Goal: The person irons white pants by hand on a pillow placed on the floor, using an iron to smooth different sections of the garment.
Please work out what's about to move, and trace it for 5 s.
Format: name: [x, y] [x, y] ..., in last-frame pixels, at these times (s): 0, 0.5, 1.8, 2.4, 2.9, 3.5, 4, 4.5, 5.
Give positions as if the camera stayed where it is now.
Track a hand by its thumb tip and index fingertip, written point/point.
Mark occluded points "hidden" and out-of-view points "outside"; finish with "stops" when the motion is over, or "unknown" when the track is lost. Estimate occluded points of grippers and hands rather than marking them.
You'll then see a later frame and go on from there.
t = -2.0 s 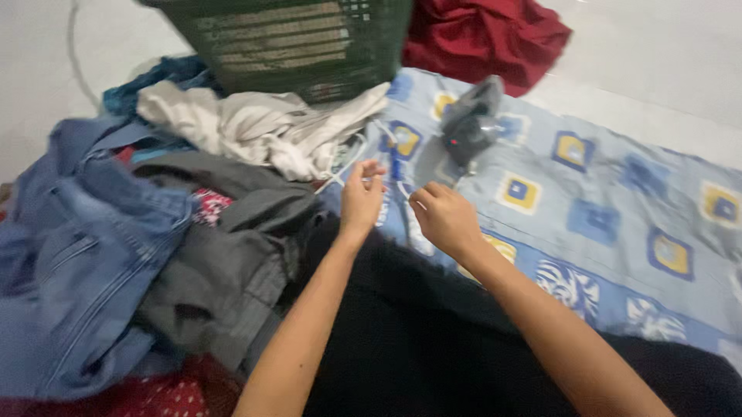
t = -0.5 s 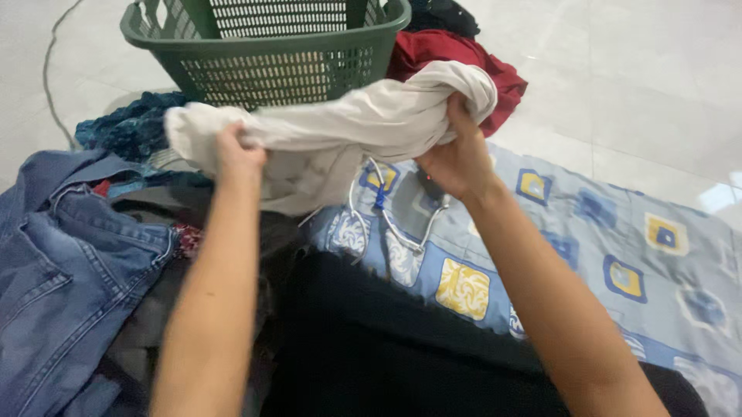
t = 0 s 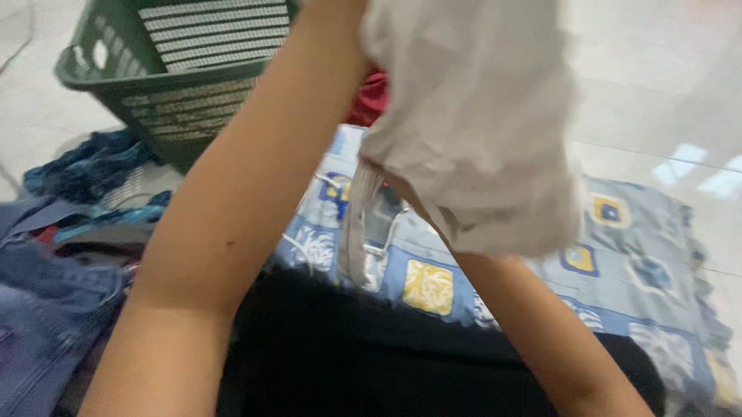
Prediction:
white pants: [470, 127] [662, 271] [475, 236] outside [537, 212] [537, 212] [525, 210] [539, 198] [511, 206]
right hand: [413, 135]/[396, 120] [623, 271]/[604, 263] [516, 273]/[539, 259] outside [449, 265]/[452, 247] [487, 254]/[486, 263] [616, 265]/[587, 257] outside [452, 173]/[457, 164]

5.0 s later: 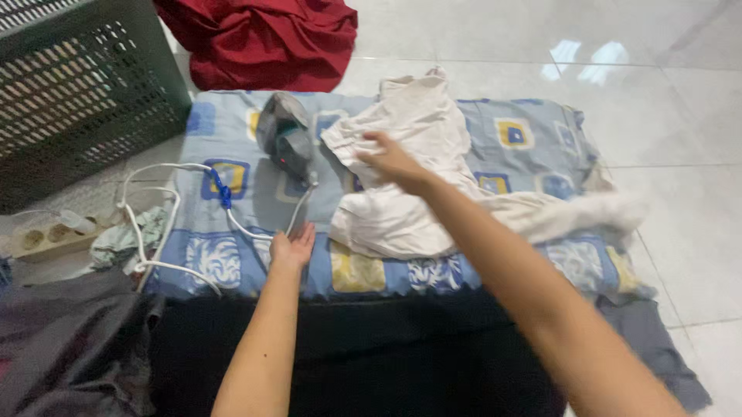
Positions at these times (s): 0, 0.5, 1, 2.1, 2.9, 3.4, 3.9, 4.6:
white pants: [429, 191] [429, 191] [429, 191] [426, 163] [374, 172] stops
gray electric iron with cord: [288, 139] [273, 121] [259, 94] [263, 113] stops
left hand: [284, 230]/[300, 223] [250, 201]/[252, 199] [250, 199]/[250, 199] [339, 165]/[331, 151] [325, 201]/[327, 207] [284, 193]/[296, 191] [306, 189]/[307, 185] [326, 182]/[331, 183]
right hand: [362, 154]/[366, 139] [285, 137]/[296, 139] [264, 123]/[275, 120] [473, 143]/[474, 132] [515, 200]/[514, 202] [524, 188]/[524, 187] [500, 193]/[497, 191] [513, 202]/[514, 192]

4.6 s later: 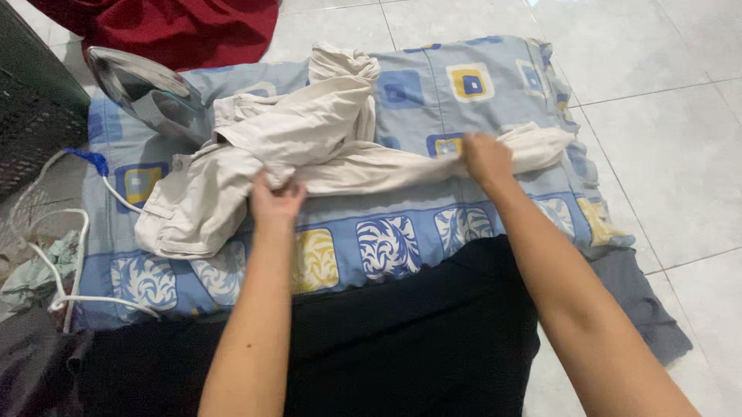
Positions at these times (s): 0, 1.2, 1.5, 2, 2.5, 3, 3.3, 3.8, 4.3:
white pants: [301, 156] [307, 166] [313, 163] [307, 165] [302, 159] [300, 160] [302, 157] [326, 181] [372, 209]
left hand: [259, 171]/[269, 170] [371, 222]/[383, 202] [371, 223]/[380, 204] [374, 224]/[370, 210] [362, 161]/[360, 157] [351, 187]/[354, 181] [334, 182]/[336, 169] [371, 124]/[363, 122] [302, 216]/[295, 179]
right hand: [466, 157]/[465, 145] [488, 164]/[498, 137] [489, 150]/[500, 131] [483, 142]/[497, 126] [471, 151]/[478, 139] [452, 156]/[455, 150] [439, 162]/[450, 162] [676, 10]/[680, 22] outside

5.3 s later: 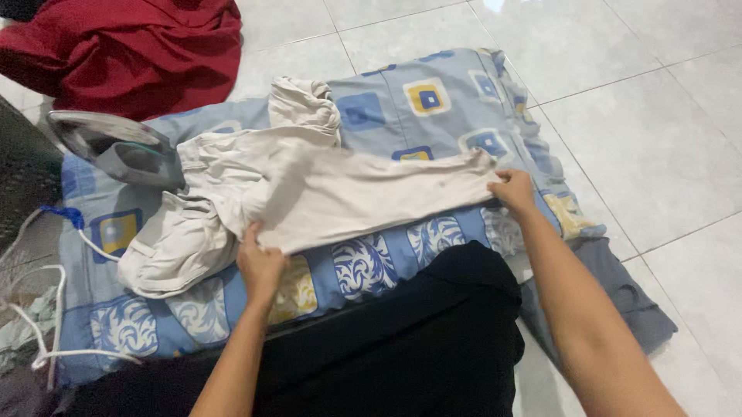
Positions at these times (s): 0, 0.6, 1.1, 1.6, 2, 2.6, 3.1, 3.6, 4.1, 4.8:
white pants: [296, 191] [300, 209] [266, 200] [270, 205] [277, 203] [267, 201] [272, 190] [271, 194] [274, 189] [277, 188]
left hand: [275, 248]/[267, 227] [257, 188]/[246, 177] [193, 135]/[183, 127] [335, 220]/[327, 205] [270, 191]/[265, 182] [357, 188]/[355, 185] [346, 157]/[346, 152] [345, 156]/[337, 154] [342, 164]/[333, 160] [348, 168]/[345, 167]
right hand: [488, 188]/[494, 177] [333, 148]/[349, 145] [304, 96]/[304, 89] [472, 153]/[498, 142] [475, 164]/[496, 158] [479, 164]/[481, 149] [480, 152]/[483, 141] [467, 174]/[470, 170] [468, 161]/[471, 135] [494, 123]/[495, 128]

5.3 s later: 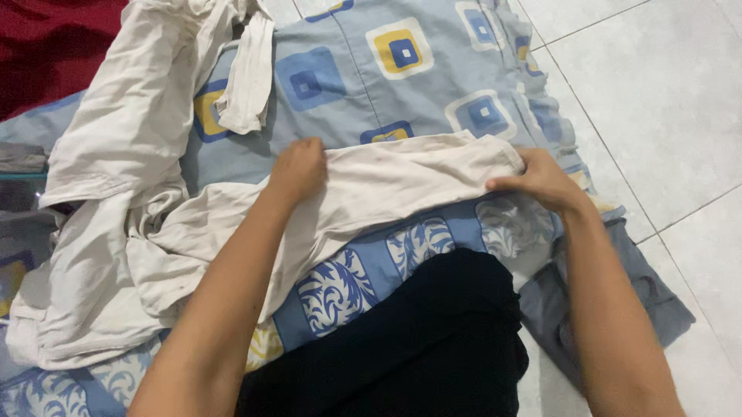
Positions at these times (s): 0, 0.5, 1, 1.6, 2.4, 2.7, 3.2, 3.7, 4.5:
white pants: [215, 208] [209, 215] [207, 260] outside outside outside outside outside [264, 380]
left hand: [315, 156]/[313, 150] [322, 138]/[315, 140] [226, 184]/[228, 184] [236, 364]/[180, 298] unknown
right hand: [491, 177]/[487, 160] [529, 169]/[506, 156] [574, 168]/[565, 191] [371, 361]/[320, 398] [372, 404]/[226, 343] [336, 396]/[291, 358] [261, 364]/[176, 298] outside/[154, 406] [431, 364]/[373, 311]

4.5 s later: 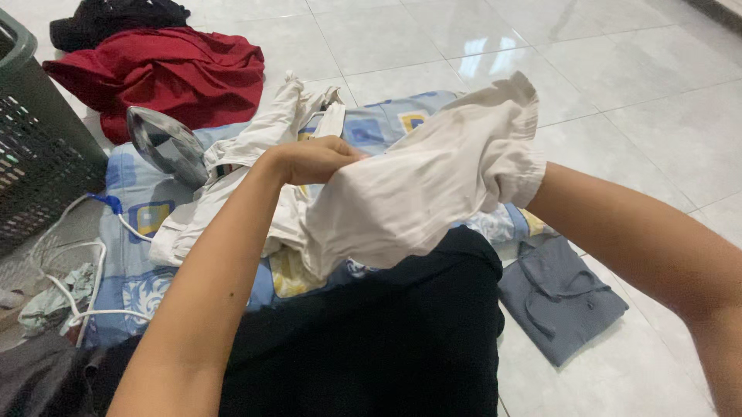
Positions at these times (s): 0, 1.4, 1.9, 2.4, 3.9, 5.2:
white pants: [359, 197] [340, 181] [298, 207] [298, 207] [289, 205] [278, 213]
left hand: [371, 157]/[376, 174] [360, 120]/[354, 108] [327, 226]/[325, 206] [335, 254]/[335, 234] [248, 283]/[257, 267] [324, 248]/[318, 216]
right hand: [427, 160]/[407, 160] [501, 131]/[495, 129] [456, 204]/[474, 213] [463, 203]/[465, 203] [460, 201]/[470, 208] [357, 223]/[367, 197]

